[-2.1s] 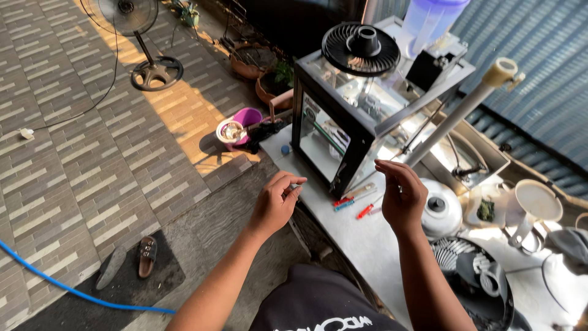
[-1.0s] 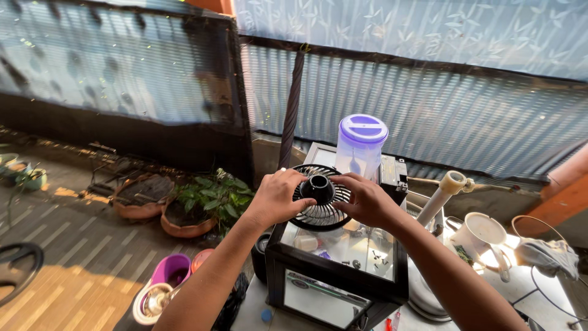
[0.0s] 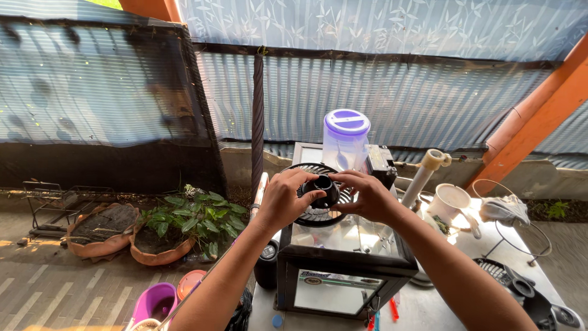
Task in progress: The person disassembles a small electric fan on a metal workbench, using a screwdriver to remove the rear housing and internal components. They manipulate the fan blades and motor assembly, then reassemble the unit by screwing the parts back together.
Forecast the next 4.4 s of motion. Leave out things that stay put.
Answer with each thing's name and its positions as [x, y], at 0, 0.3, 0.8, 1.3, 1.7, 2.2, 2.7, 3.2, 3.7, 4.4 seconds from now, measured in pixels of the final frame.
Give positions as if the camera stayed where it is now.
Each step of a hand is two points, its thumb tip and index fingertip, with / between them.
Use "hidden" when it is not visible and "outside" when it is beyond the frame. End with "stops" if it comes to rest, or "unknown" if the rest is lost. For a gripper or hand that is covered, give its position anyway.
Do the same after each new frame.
black plastic cone-shaped cap: [322, 190] [361, 200] [540, 297] outside outside outside outside outside outside outside
small fan head with black grille and white motor housing: [514, 292] [514, 292] [514, 292] [514, 292] [514, 292] [514, 292] [486, 300] [454, 304] [491, 308] [494, 317]
left hand: [324, 195]/[315, 180] [356, 220]/[352, 180] [497, 298]/[509, 256] outside outside [582, 329]/[582, 286] outside/[568, 296] [519, 327]/[525, 298] [552, 318]/[545, 281] [550, 318]/[534, 289]
right hand: [333, 210]/[328, 176] [363, 215]/[362, 181] [502, 296]/[518, 255] outside outside outside outside/[579, 310] [554, 290]/[542, 288] [549, 267]/[537, 264] [552, 279]/[540, 277]

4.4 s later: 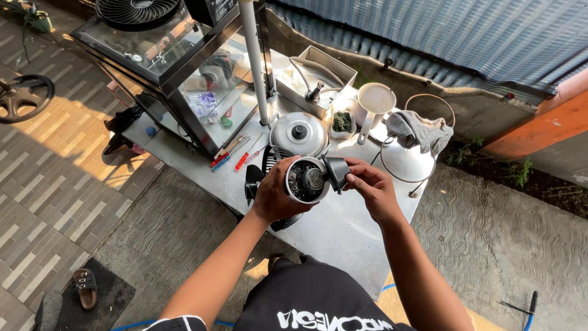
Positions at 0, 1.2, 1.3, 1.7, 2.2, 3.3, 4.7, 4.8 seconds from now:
small fan head with black grille and white motor housing: [285, 184] [283, 177] [283, 176] [283, 178] [286, 176] [290, 186] [291, 210] [292, 211]
dark-handled screwdriver: [374, 190] [374, 190] [374, 190] [374, 190] [372, 191] [385, 186] [406, 217] [407, 219]
left hand: [317, 199]/[297, 159] [306, 187]/[286, 142] [307, 186]/[285, 141] [312, 188]/[292, 141] [314, 189]/[297, 142] [320, 209]/[312, 169] [341, 239]/[329, 207] [341, 239]/[328, 207]
right hand: [350, 177]/[344, 173] [337, 200]/[342, 182] [340, 202]/[344, 183] [339, 183]/[354, 165] [377, 204]/[383, 197] [410, 188]/[402, 182] [401, 209]/[400, 199] [399, 212]/[399, 202]

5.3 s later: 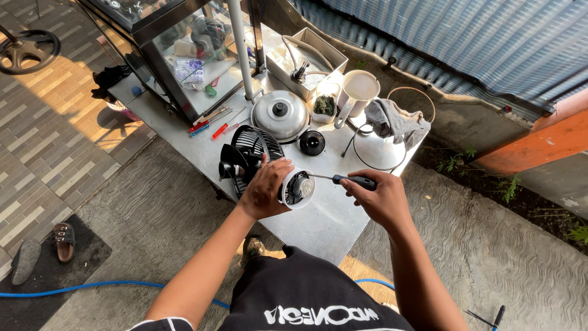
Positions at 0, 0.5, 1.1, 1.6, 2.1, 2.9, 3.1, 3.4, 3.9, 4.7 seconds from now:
right hand: [344, 183]/[347, 180] [342, 188]/[341, 186] [347, 178]/[353, 189] [338, 180]/[340, 168] [337, 187]/[337, 170] [341, 186]/[340, 173] [346, 175]/[348, 176] [342, 188]/[337, 168] [335, 186]/[345, 163] [339, 192]/[343, 175]

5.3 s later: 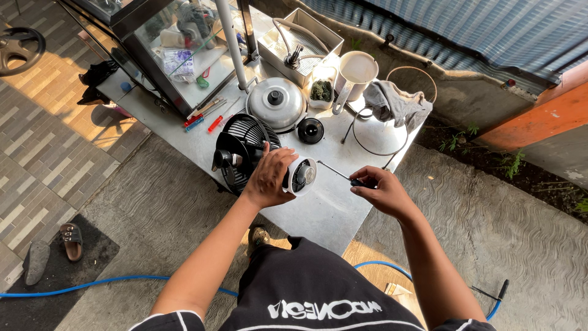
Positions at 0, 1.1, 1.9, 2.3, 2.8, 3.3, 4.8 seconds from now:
dark-handled screwdriver: [355, 182] [348, 196] [333, 175] [323, 177] [324, 179] [334, 185] [320, 175]
left hand: [299, 191]/[295, 157] [299, 190]/[302, 160] [289, 184]/[287, 147] [287, 188]/[288, 150] [287, 189]/[289, 153] [291, 198]/[305, 164] [288, 187]/[295, 155]
right hand: [352, 190]/[352, 181] [342, 188]/[334, 162] [335, 185]/[325, 164] [319, 185]/[311, 168] [322, 188]/[312, 169] [332, 189]/[318, 177] [334, 178]/[312, 174]

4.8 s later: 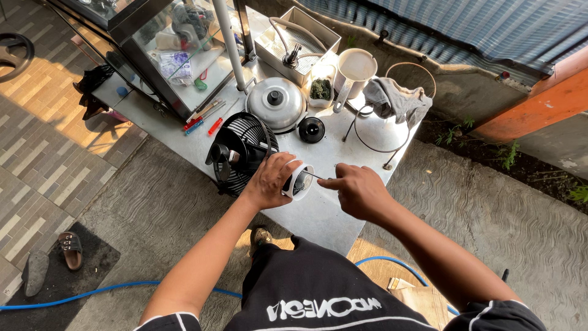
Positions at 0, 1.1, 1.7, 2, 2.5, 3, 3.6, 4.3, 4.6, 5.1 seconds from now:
small fan head with black grille and white motor housing: [254, 160] [253, 146] [251, 143] [251, 143] [251, 143] [250, 140] [252, 139] [251, 142] [251, 141] [245, 137]
dark-handled screwdriver: [326, 181] [321, 168] [323, 166] [326, 167] [326, 164] [325, 162] [356, 176] [355, 210] [356, 202] [355, 198]
left hand: [293, 194]/[300, 162] [287, 182]/[295, 149] [284, 180]/[294, 146] [285, 180]/[295, 145] [284, 175]/[294, 143] [284, 172]/[293, 139] [286, 171]/[293, 135] [289, 172]/[298, 139] [288, 174]/[299, 141] [282, 165]/[284, 128]
right hand: [341, 184]/[318, 181] [324, 166]/[332, 161] [319, 174]/[328, 159] [326, 167]/[330, 165] [323, 173]/[326, 159] [315, 170]/[315, 155] [353, 173]/[347, 150] [352, 194]/[354, 165] [355, 195]/[362, 177] [352, 191]/[355, 183]

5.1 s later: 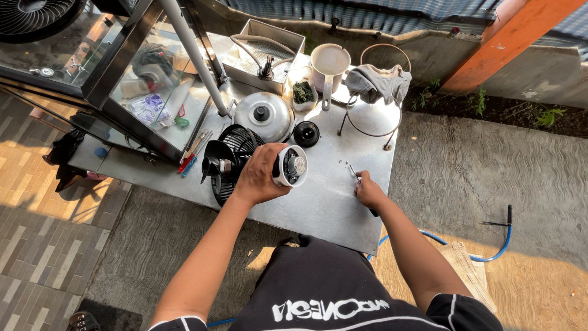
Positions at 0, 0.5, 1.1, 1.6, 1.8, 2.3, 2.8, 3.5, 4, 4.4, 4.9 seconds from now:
dark-handled screwdriver: [363, 189] [351, 184] [322, 179] [321, 182] [328, 183] [331, 187] [326, 188] [333, 184] [329, 181] [332, 182] [334, 182]
right hand: [359, 184]/[359, 175] [345, 176]/[340, 172] [334, 178]/[316, 177] [334, 182]/[322, 177] [338, 182]/[334, 183] [337, 194]/[327, 188] [342, 195]/[341, 191] [335, 191]/[322, 168] [327, 180]/[334, 165] [331, 178]/[338, 176] [327, 192]/[334, 170]

